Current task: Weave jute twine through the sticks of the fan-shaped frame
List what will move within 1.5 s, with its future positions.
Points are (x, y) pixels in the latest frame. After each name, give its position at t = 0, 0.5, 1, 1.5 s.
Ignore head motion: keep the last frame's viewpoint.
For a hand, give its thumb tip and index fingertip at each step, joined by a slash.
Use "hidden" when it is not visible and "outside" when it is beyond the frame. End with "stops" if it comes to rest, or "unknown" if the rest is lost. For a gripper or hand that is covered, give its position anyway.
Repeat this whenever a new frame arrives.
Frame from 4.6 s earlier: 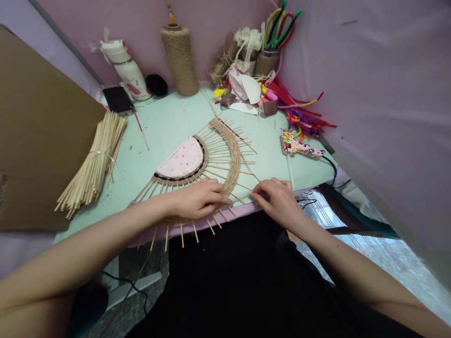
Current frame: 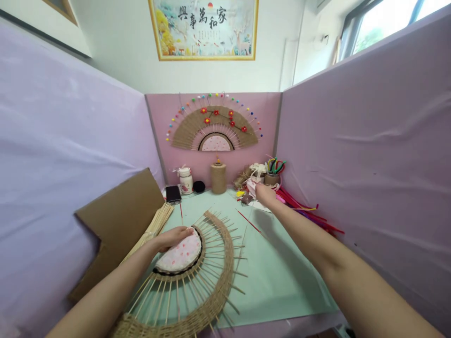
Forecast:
large spool of jute twine: (218, 178) (218, 178) (218, 178) (207, 194)
loose strand of jute twine: (246, 228) (244, 215) (244, 216) (243, 210)
left hand: (198, 230)/(192, 239) (211, 178)/(211, 176) (225, 164)/(222, 163) (191, 177)/(195, 179)
right hand: (257, 191)/(256, 190) (248, 196)/(247, 193) (239, 189)/(240, 189) (225, 172)/(216, 181)

